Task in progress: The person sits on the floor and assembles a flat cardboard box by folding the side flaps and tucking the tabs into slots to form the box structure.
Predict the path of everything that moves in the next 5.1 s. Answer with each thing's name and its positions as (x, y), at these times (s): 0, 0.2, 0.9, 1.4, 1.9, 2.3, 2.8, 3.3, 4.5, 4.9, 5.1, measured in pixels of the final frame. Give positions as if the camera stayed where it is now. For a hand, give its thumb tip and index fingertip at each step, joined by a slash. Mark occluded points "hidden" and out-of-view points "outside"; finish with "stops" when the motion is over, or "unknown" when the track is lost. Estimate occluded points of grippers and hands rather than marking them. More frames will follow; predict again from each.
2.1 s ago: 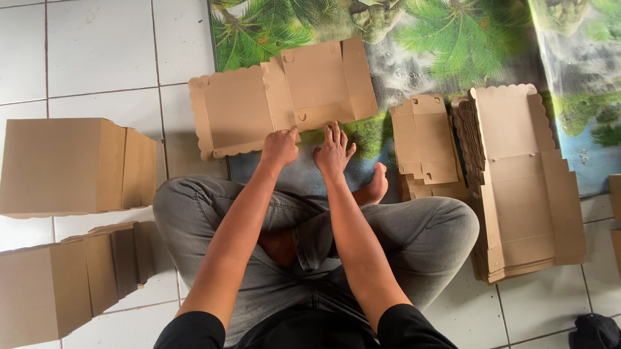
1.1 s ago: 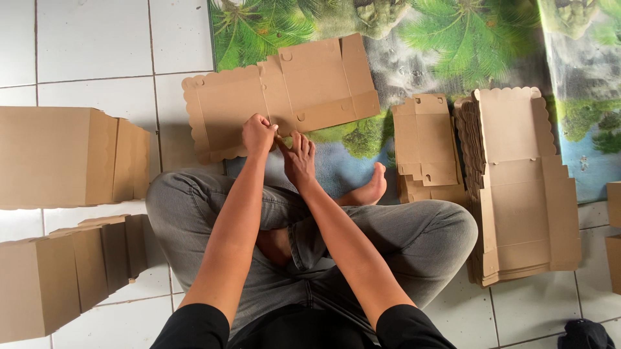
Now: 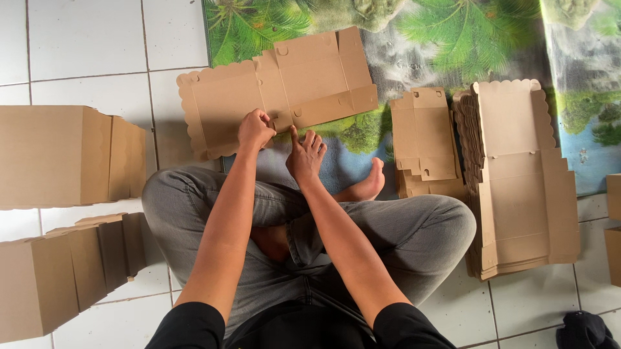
left hand: (271, 133)/(268, 124) (275, 132)/(268, 125) (269, 120)/(267, 123) (269, 122)/(268, 123) (268, 121)/(267, 123) (269, 121)/(267, 122) (281, 120)/(267, 123) stops
right hand: (297, 152)/(293, 129) (297, 151)/(293, 124) (288, 143)/(274, 122) (290, 151)/(277, 132) (291, 147)/(277, 129) (297, 151)/(289, 131) (299, 150)/(287, 130) (298, 149)/(293, 129) (283, 148)/(278, 145) (293, 146)/(287, 132) (283, 150)/(280, 149)

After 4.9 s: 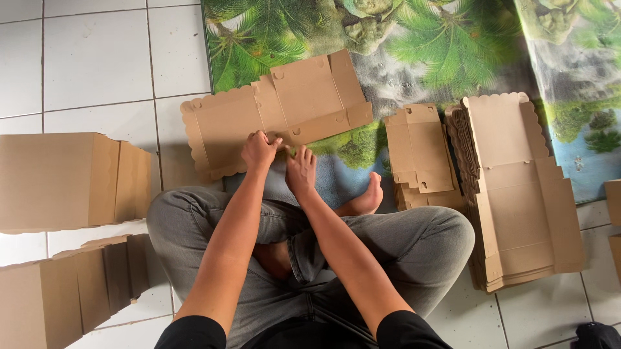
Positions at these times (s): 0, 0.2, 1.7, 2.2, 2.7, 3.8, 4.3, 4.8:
flat brown cardboard box blank with scalloped lid: (275, 112) (274, 112) (323, 106) (318, 106) (315, 108) stops
left hand: (279, 140)/(266, 144) (279, 140)/(266, 144) (270, 138)/(265, 134) (277, 144)/(259, 131) (292, 171)/(271, 140) (302, 196)/(280, 158) (305, 207)/(285, 178) (266, 135)/(273, 145)
right hand: (293, 162)/(287, 150) (283, 167)/(280, 166) (307, 163)/(309, 146) (297, 165)/(298, 147) (264, 153)/(277, 138) (244, 115)/(242, 98) (254, 161)/(251, 147) (247, 158)/(251, 148)

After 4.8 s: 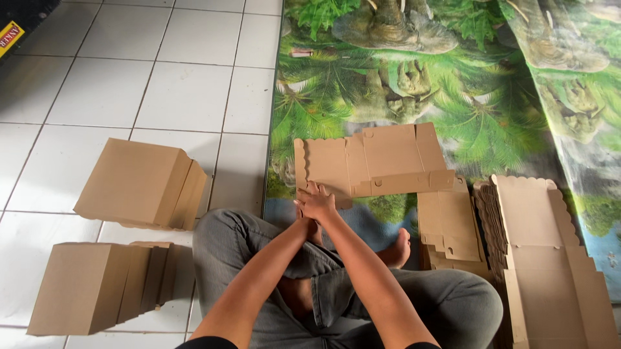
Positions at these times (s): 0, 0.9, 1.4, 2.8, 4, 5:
left hand: (317, 179)/(320, 189) (333, 219)/(335, 201) (327, 224)/(329, 206) (348, 264)/(346, 211) (326, 237)/(328, 211) (339, 212)/(321, 179)
right hand: (295, 196)/(298, 188) (292, 194)/(294, 190) (299, 188)/(299, 177) (313, 217)/(304, 209) (307, 169)/(294, 153) (426, 196)/(431, 192)

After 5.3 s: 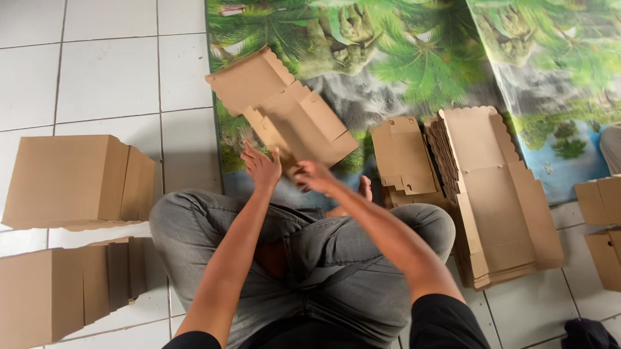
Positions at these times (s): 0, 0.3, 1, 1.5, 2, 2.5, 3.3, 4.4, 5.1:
left hand: (276, 147)/(246, 143) (299, 160)/(271, 143) (288, 151)/(267, 140) (298, 160)/(269, 137) (298, 162)/(269, 139) (297, 165)/(269, 139) (298, 171)/(276, 151) (306, 176)/(293, 155) (306, 177)/(293, 155)
right hand: (292, 178)/(296, 163) (333, 158)/(348, 144) (299, 173)/(305, 165) (316, 189)/(306, 167) (320, 189)/(309, 173) (314, 173)/(303, 158) (325, 162)/(332, 154) (305, 174)/(305, 149) (307, 132)/(297, 117)

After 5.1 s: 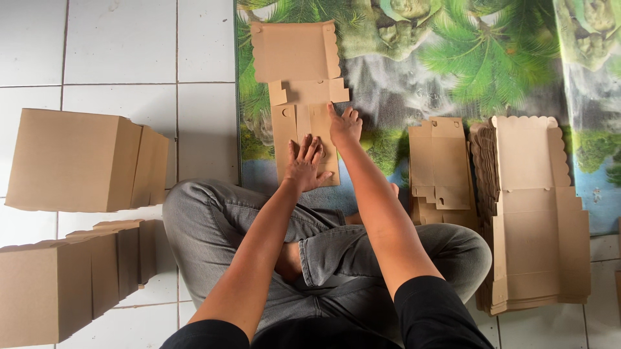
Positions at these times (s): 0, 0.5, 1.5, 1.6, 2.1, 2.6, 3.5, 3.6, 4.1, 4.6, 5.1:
flat brown cardboard box blank with scalloped lid: (303, 96) (304, 99) (303, 97) (301, 97) (301, 98) (304, 106) stops
left hand: (332, 175)/(320, 148) (331, 178)/(320, 150) (333, 180)/(324, 149) (332, 180)/(324, 149) (333, 186)/(324, 149) (330, 199)/(325, 159) (331, 200)/(326, 158) (333, 198)/(327, 158) (328, 145)/(322, 120) (321, 151)/(324, 117) (328, 146)/(326, 119)
right hand: (339, 124)/(330, 104) (344, 185)/(336, 165) (338, 139)/(330, 122) (337, 132)/(329, 112) (336, 143)/(329, 123) (343, 181)/(337, 166) (335, 124)/(328, 109) (335, 129)/(328, 114) (343, 148)/(343, 129) (328, 140)/(329, 114) (337, 127)/(332, 105)

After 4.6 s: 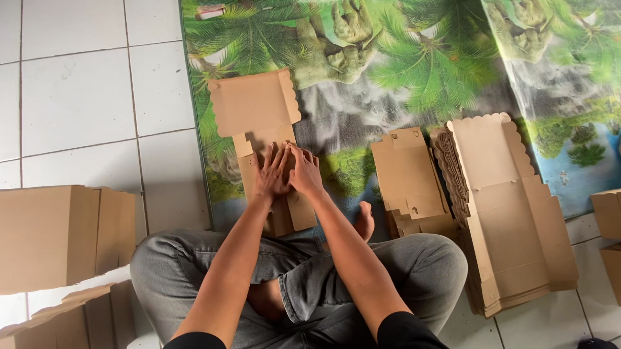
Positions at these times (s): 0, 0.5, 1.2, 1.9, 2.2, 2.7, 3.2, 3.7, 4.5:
right hand: (294, 171)/(290, 146) (302, 156)/(293, 136) (302, 166)/(293, 145) (301, 156)/(291, 140) (304, 169)/(294, 143) (298, 140)/(288, 122) (307, 163)/(294, 143) (302, 138)/(289, 121) (321, 205)/(310, 189)

